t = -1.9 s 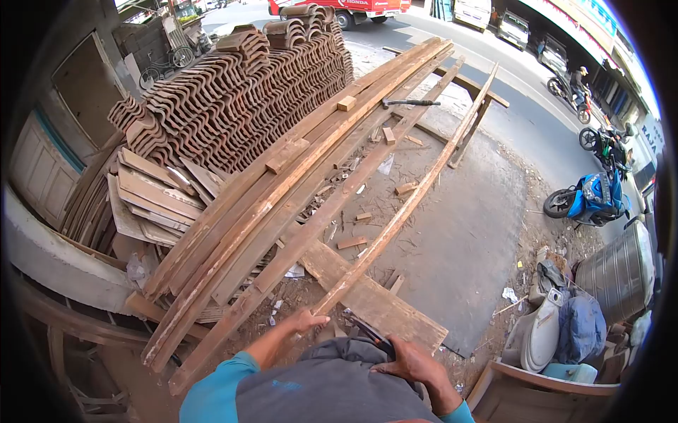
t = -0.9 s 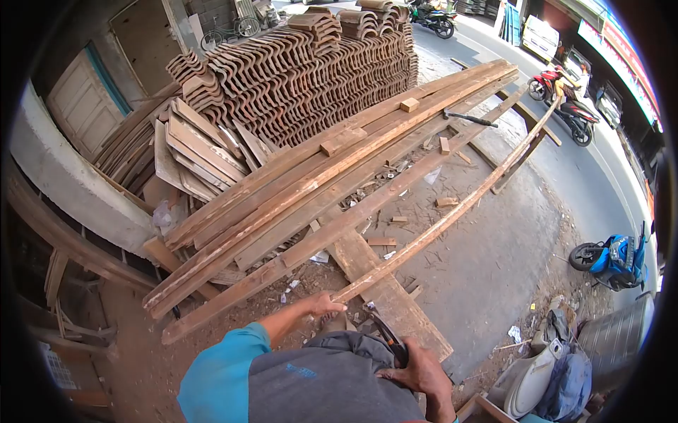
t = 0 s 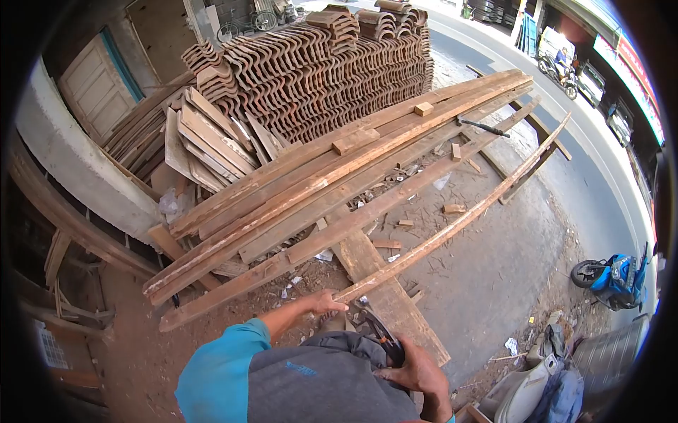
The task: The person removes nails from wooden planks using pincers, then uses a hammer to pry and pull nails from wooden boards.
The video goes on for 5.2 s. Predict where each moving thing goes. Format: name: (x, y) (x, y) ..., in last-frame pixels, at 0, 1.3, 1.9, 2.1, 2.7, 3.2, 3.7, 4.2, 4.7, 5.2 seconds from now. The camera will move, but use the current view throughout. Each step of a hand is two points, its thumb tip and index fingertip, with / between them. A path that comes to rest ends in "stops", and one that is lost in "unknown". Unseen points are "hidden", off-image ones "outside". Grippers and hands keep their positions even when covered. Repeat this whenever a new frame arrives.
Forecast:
black metal pincers: (381, 332) (389, 330) (394, 330) (397, 331) (395, 325) (418, 312) (406, 313) (400, 312) (389, 308) (414, 300)
long wooden plank with white-flecked edge: (453, 228) (453, 229) (455, 228) (456, 227) (458, 228) (430, 246) (452, 235) (449, 237) (445, 236) (443, 233)
right hand: (371, 375)/(388, 341) (372, 374)/(388, 343) (378, 372)/(399, 340) (383, 375)/(401, 343) (381, 377)/(399, 338) (403, 343)/(414, 329) (408, 324)/(407, 316) (404, 319)/(403, 316) (384, 320)/(382, 320) (414, 311)/(412, 303)

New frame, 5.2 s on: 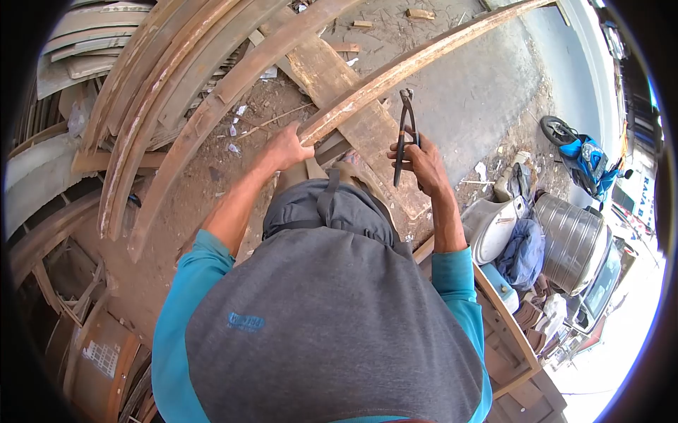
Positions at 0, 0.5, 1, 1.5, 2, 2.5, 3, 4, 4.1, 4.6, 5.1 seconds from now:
black metal pincers: (407, 129) (374, 144) (404, 133) (382, 131) (411, 125) (381, 136) (396, 141) (363, 131) (358, 131) (363, 117) (367, 115)
long wooden plank with white-flecked edge: (443, 44) (444, 48) (442, 51) (439, 49) (434, 49) (436, 48) (439, 55) (430, 53) (422, 53) (434, 45) (430, 42)
left hand: (312, 151)/(296, 126) (314, 153)/(297, 133) (315, 155)/(299, 135) (313, 155)/(297, 133) (302, 159)/(291, 138) (276, 182)/(266, 162) (283, 187)/(269, 166) (279, 183)/(266, 162) (275, 180)/(265, 158) (322, 124)/(301, 119) (323, 140)/(307, 120)
right hand: (410, 146)/(403, 132) (381, 162)/(376, 154) (413, 146)/(403, 137) (372, 140)/(367, 152) (416, 128)/(406, 127) (384, 143)/(377, 142) (408, 145)/(393, 146) (356, 148)/(357, 154) (353, 145)/(352, 151) (357, 131)/(358, 138) (359, 129)/(363, 132)

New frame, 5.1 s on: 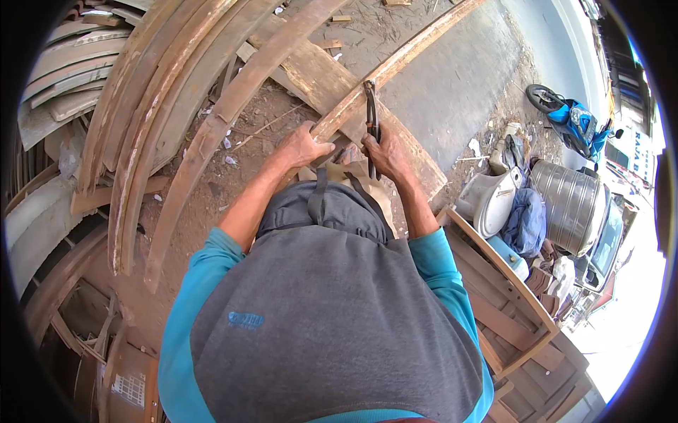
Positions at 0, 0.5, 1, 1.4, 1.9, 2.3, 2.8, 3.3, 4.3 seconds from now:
black metal pincers: (372, 116) (402, 127) (406, 121) (398, 123) (402, 117) (421, 111) (423, 113) (429, 108) (423, 102)
long wooden plank with white-flecked edge: (424, 38) (423, 39) (427, 41) (435, 35) (441, 29) (443, 33) (440, 37) (439, 38) (425, 32)
left hand: (332, 146)/(310, 127) (295, 173)/(282, 152) (299, 177)/(282, 152) (299, 178)/(285, 155) (297, 179)/(279, 158) (298, 176)/(283, 154) (301, 178)/(284, 153) (301, 178)/(285, 153) (314, 146)/(284, 115)
right hand: (366, 132)/(369, 133) (410, 140)/(400, 126) (417, 128)/(403, 121) (397, 131)/(390, 137) (396, 132)/(392, 127) (426, 122)/(413, 117) (429, 120)/(423, 123) (432, 114)/(433, 119) (420, 111)/(412, 107)

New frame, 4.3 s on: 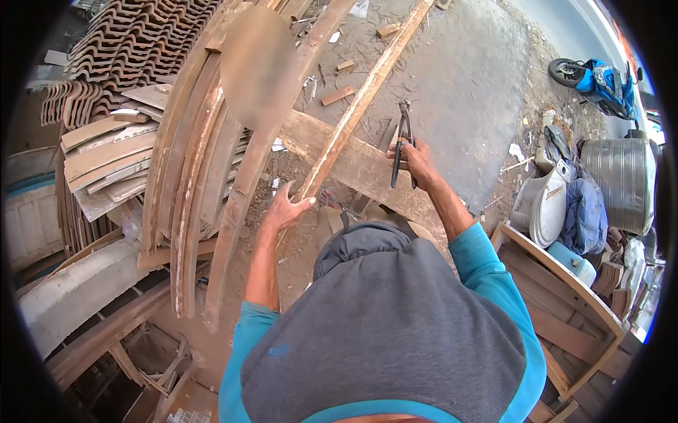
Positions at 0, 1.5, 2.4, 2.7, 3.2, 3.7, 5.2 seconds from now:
black metal pincers: (405, 134) (392, 167) (398, 163) (400, 162) (400, 161) (375, 178) (394, 158)
long wooden plank with white-flecked edge: (386, 62) (398, 77) (395, 81) (395, 80) (418, 47) (421, 39) (403, 67)
left hand: (314, 203)/(289, 180) (319, 237)/(298, 215) stops
right hand: (402, 144)/(397, 142) (403, 173)/(392, 174) (411, 164)/(399, 168) (413, 163)/(400, 166) (405, 169)/(396, 176) (372, 185)/(371, 195) (404, 165)/(394, 161)

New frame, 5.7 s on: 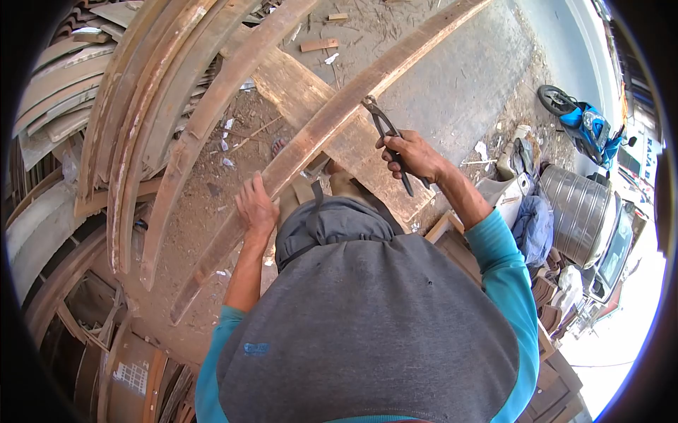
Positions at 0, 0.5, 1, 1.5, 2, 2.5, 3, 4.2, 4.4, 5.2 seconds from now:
black metal pincers: (387, 132) (371, 125) (413, 109) (430, 105) (407, 112) (402, 116) (411, 178) (434, 207) (443, 210) (445, 201)
long wooden plank with white-flecked edge: (422, 40) (403, 37) (408, 40) (418, 37) (411, 37) (407, 27) (408, 1) (374, 15) stops
left hand: (276, 197)/(257, 172) (266, 190)/(257, 166) (273, 196)/(260, 169) (274, 202)/(257, 174) (274, 199)/(258, 172) (272, 197)/(260, 173) (263, 185)/(261, 166) (381, 179)/(359, 155) (386, 179)/(359, 158) (399, 150)/(379, 140)
right hand: (386, 138)/(381, 148) (366, 139)/(361, 140) (424, 117)/(405, 110) (441, 102)/(419, 107) (407, 113)/(396, 122) (401, 122)/(392, 123) (410, 198)/(406, 194) (444, 225)/(444, 217) (454, 223)/(455, 216) (462, 195)/(459, 188)

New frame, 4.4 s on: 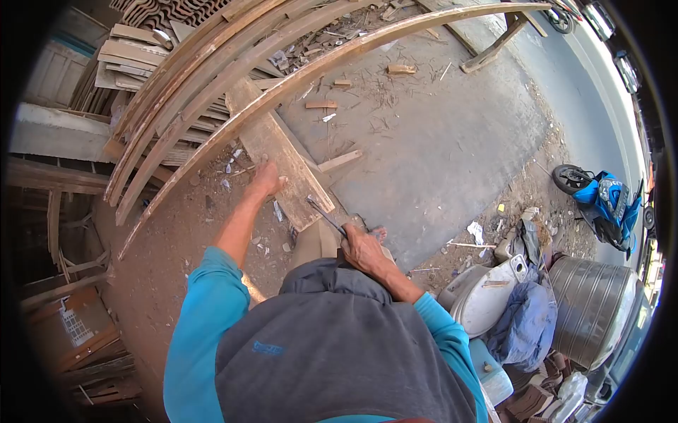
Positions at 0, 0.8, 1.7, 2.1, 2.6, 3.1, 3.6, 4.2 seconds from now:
black metal pincers: (328, 218) (339, 213) (399, 158) (471, 125) (448, 43) (447, 27) (445, 21) (448, 28)
long wooden plank with white-flecked edge: (323, 63) (323, 63) (358, 52) (398, 38) (408, 33) (445, 18) stops
left hand: (285, 180)/(267, 157) (282, 142)/(257, 124) (365, 53)/(360, 31) (376, 50)/(375, 27) (381, 45)/(373, 27) (361, 20)/(349, 18) outside outside
right hand: (344, 240)/(348, 233) (363, 213)/(361, 206) (416, 166)/(420, 166) (475, 133)/(478, 144) (457, 52)/(457, 58) (451, 35)/(450, 39) (450, 26)/(451, 32) (454, 28)/(455, 44)

